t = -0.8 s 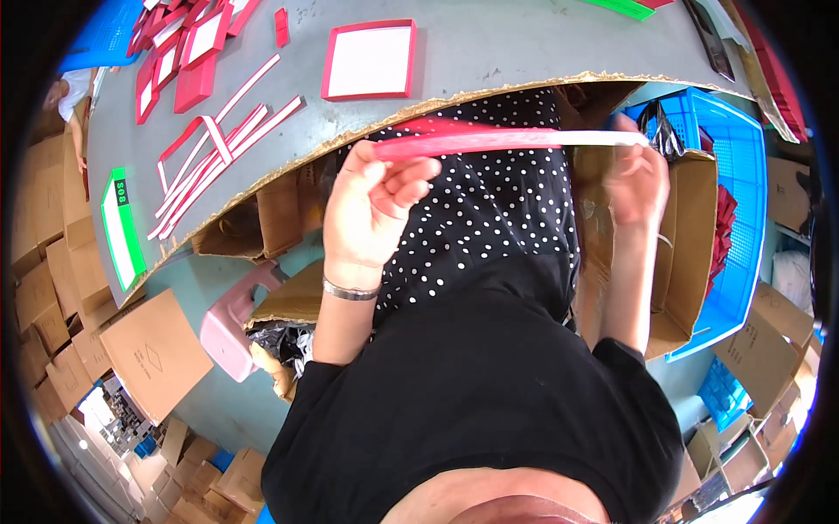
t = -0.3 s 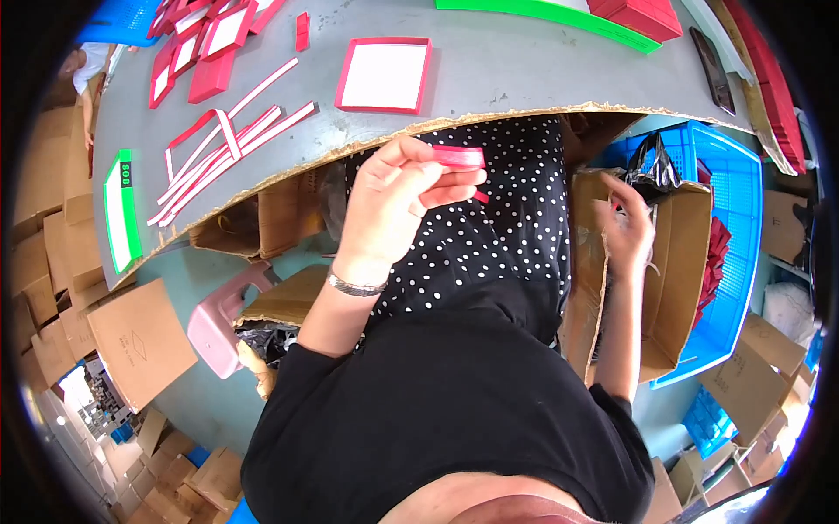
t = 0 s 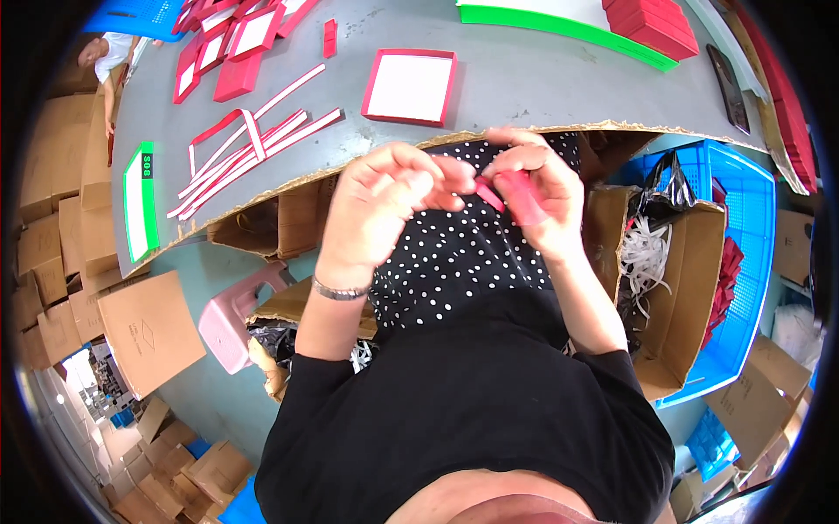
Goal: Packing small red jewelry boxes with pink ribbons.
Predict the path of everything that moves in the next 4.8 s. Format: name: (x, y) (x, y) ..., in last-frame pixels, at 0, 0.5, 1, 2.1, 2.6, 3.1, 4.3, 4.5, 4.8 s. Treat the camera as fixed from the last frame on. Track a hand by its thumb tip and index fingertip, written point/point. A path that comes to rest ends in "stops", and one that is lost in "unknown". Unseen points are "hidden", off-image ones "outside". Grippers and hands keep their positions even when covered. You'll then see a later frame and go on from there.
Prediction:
red jewelry box lid: (409, 86) (383, 122) (413, 184) (465, 220) (458, 224) (456, 226) (454, 213) stops
pink-red ribbon: (505, 194) (549, 191) (481, 174) (484, 208) (486, 229) (486, 234) (491, 228) stops
left hand: (421, 167)/(429, 169) (316, 119)/(341, 106) (366, 194)/(392, 152) (452, 231)/(447, 215) (457, 240)/(445, 231) (457, 250)/(443, 235) (454, 226)/(430, 230) (451, 222)/(425, 228) (449, 224)/(422, 229)
right hand: (502, 177)/(502, 169) (568, 147)/(557, 156) (456, 200)/(478, 154) (486, 218)/(492, 186) (494, 225)/(507, 239) (491, 231)/(507, 241) (501, 217)/(514, 218) stops

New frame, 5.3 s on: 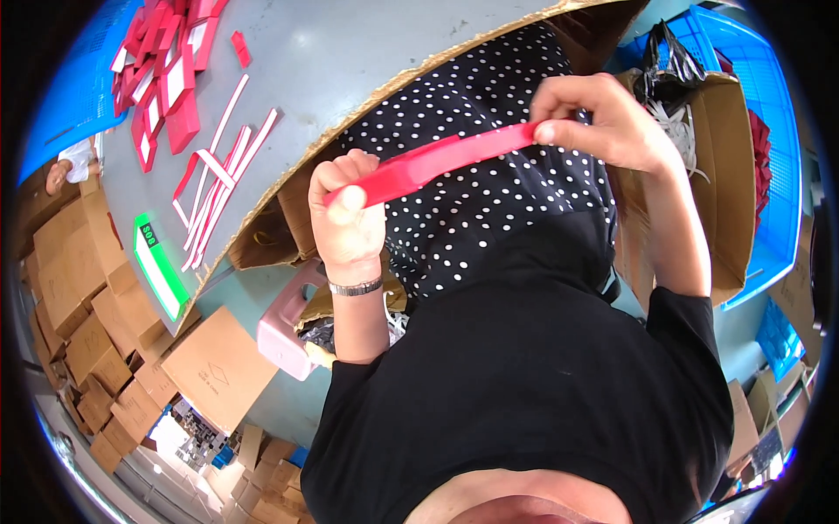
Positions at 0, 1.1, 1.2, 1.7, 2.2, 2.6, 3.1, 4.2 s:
red jewelry box lid: (391, 176) (343, 195) (340, 197) (339, 207) (349, 203) (426, 136) (443, 157) (446, 181)
pink-red ribbon: (465, 151) (409, 168) (399, 173) (389, 187) (389, 204) (440, 180) (492, 171) (458, 188)
left hand: (351, 191)/(338, 202) (299, 199)/(322, 203) (304, 193)/(321, 204) (305, 195)/(323, 203) (323, 162)/(338, 176) (470, 203)/(426, 156) (444, 196)/(418, 190) (372, 196)/(392, 196)
right hand: (538, 132)/(541, 118) (438, 159)/(468, 175) (429, 160)/(460, 174) (411, 169)/(446, 179) (422, 181)/(426, 171) (459, 179)/(474, 170) (537, 160)/(544, 155) (503, 163)/(478, 140)

